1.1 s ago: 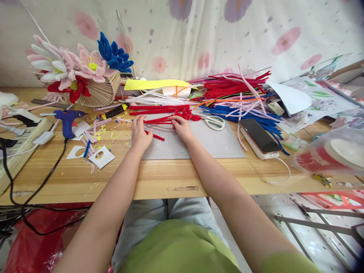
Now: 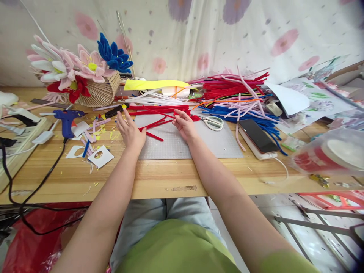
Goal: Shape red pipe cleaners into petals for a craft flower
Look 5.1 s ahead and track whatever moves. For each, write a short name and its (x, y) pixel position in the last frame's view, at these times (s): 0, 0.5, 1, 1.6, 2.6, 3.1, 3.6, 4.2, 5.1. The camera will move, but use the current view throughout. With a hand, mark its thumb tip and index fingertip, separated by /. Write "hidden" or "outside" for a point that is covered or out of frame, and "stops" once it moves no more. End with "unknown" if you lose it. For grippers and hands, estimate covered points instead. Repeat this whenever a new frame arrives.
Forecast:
short red pipe cleaner: (160, 124) (161, 124) (158, 114) (155, 121) (160, 127) (164, 131) stops
left hand: (147, 127)/(130, 109) (148, 123)/(153, 122) (154, 125)/(156, 126) (162, 130)/(161, 133) (167, 136)/(164, 141) (168, 141)/(165, 139) (165, 134)/(163, 126) (165, 137)/(166, 131) (166, 139)/(164, 133)
right hand: (175, 117)/(176, 110) (177, 115)/(179, 111) (168, 122)/(170, 120) (160, 134)/(155, 127) (159, 131)/(161, 132) (161, 126)/(165, 129) (165, 121)/(169, 124) (168, 117)/(164, 120) (167, 121)/(168, 122)

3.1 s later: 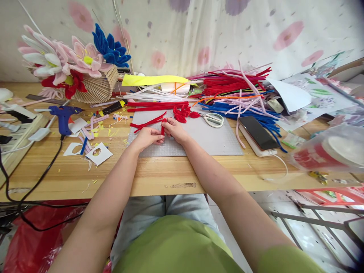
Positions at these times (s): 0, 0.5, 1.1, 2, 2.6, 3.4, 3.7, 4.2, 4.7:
short red pipe cleaner: (163, 127) (164, 126) (166, 124) (166, 127) (173, 134) (151, 125) stops
short red pipe cleaner: hidden hidden (151, 123) (151, 123) (156, 122) (157, 120) (152, 114) (160, 118) (160, 122)
left hand: (168, 138)/(165, 136) (165, 131)/(162, 122) (164, 134)/(166, 128) (165, 136)/(163, 130) (144, 126)/(140, 126) (147, 122)/(149, 119) (144, 118)/(145, 118) (164, 127)/(164, 130) (165, 130)/(164, 133)
right hand: (160, 123)/(165, 126) (165, 118)/(168, 120) (167, 113)/(163, 116) (167, 118)/(168, 118) (165, 124)/(166, 125) (168, 116)/(165, 117) (163, 118)/(162, 120) (160, 121)/(164, 124) (161, 121)/(162, 123)

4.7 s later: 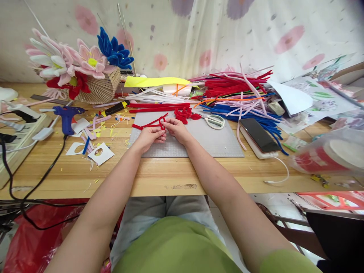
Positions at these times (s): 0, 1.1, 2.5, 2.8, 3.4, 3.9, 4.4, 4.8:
short red pipe cleaner: (162, 123) (170, 129) (158, 131) stops
short red pipe cleaner: hidden (154, 126) (133, 117) (155, 118) (151, 115) (160, 120) (160, 121) (166, 125)
left hand: (167, 131)/(165, 134) (170, 136)/(170, 137) (129, 114)/(132, 113) (143, 117)/(145, 117) (144, 119)/(144, 118) (165, 129)/(161, 130) (165, 133)/(164, 131) (166, 134)/(167, 133)
right hand: (162, 122)/(163, 124) (169, 119)/(173, 122) (172, 119)/(173, 106) (167, 117)/(167, 117) (160, 124)/(162, 127) (160, 125)/(164, 126) (160, 127)/(164, 128) (166, 118)/(164, 122)

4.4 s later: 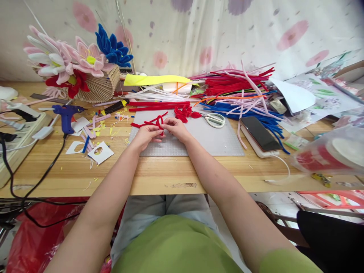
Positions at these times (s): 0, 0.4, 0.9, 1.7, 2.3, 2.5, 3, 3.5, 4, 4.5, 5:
short red pipe cleaner: (160, 120) (165, 124) (166, 126) (170, 132) (158, 130) (158, 130) (158, 130) hidden hidden hidden hidden
short red pipe cleaner: (153, 121) (153, 121) (153, 121) (153, 121) (146, 102) (152, 112) (157, 114) (164, 118) (164, 119) (164, 119) (169, 121)
left hand: (165, 131)/(163, 130) (166, 133)/(166, 132) (168, 135)/(166, 134) (143, 123)/(141, 121) (131, 115)/(133, 114) (140, 115)/(143, 116) (148, 119)/(150, 116) (166, 131)/(164, 131) (164, 130)/(165, 131) (163, 130)/(164, 131) (165, 133)/(167, 132)
right hand: (160, 126)/(164, 127) (166, 117)/(164, 120) (166, 118)/(166, 119) (165, 121)/(167, 123) (167, 122)/(165, 114) (164, 122)/(160, 109) (165, 117)/(166, 119) (166, 115)/(168, 120) (165, 115)/(168, 120) (168, 114)/(167, 116) (169, 115)/(171, 118)

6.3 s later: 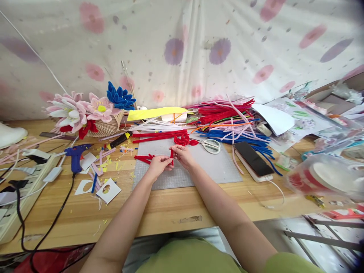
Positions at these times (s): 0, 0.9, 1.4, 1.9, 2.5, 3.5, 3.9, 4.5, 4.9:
short red pipe cleaner: (172, 157) (175, 169) (174, 170) (158, 160) hidden (170, 161) stops
left hand: (173, 159)/(173, 161) (168, 161)/(168, 162) (172, 162)/(170, 158) (150, 155)/(151, 150) (171, 163)/(171, 154) (153, 152)/(150, 152) (148, 149)/(148, 144) (136, 121)/(130, 113) (154, 134)/(154, 127)
right hand: (171, 147)/(171, 150) (171, 159)/(169, 154) (174, 161)/(171, 154) (174, 158)/(173, 153) (175, 156)/(173, 155) stops

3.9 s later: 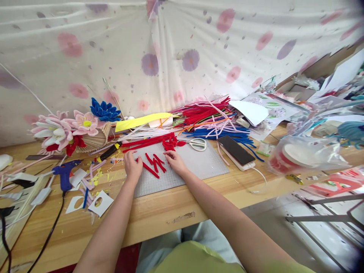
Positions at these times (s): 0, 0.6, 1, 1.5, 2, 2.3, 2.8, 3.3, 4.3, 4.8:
long folded red pipe cleaner: (151, 170) (151, 170) (151, 170) (151, 170) (147, 170) (145, 170) (146, 171) (143, 163) (145, 171) (145, 171)
short red pipe cleaner: (160, 165) (160, 165) (160, 165) (163, 166) (166, 167) (171, 160) (163, 165) stops
short red pipe cleaner: (159, 159) (159, 159) (159, 159) (160, 159) (162, 160) (169, 156) (162, 156) stops
left hand: (138, 156)/(137, 151) (123, 131)/(116, 124) (142, 141)/(141, 135) (155, 162)/(154, 153) (148, 169)/(149, 154) (143, 167)/(142, 154) (140, 164)/(146, 159) (138, 164)/(142, 163) (139, 145)/(141, 145) (136, 147)/(137, 147)
right hand: (165, 156)/(163, 155) (165, 158)/(162, 156) (165, 158)/(162, 157) (164, 165)/(158, 161) (171, 167)/(163, 161) (172, 162)/(166, 154) (170, 161)/(166, 158) (181, 149)/(178, 147) (193, 149)/(189, 145) (178, 148)/(174, 146)

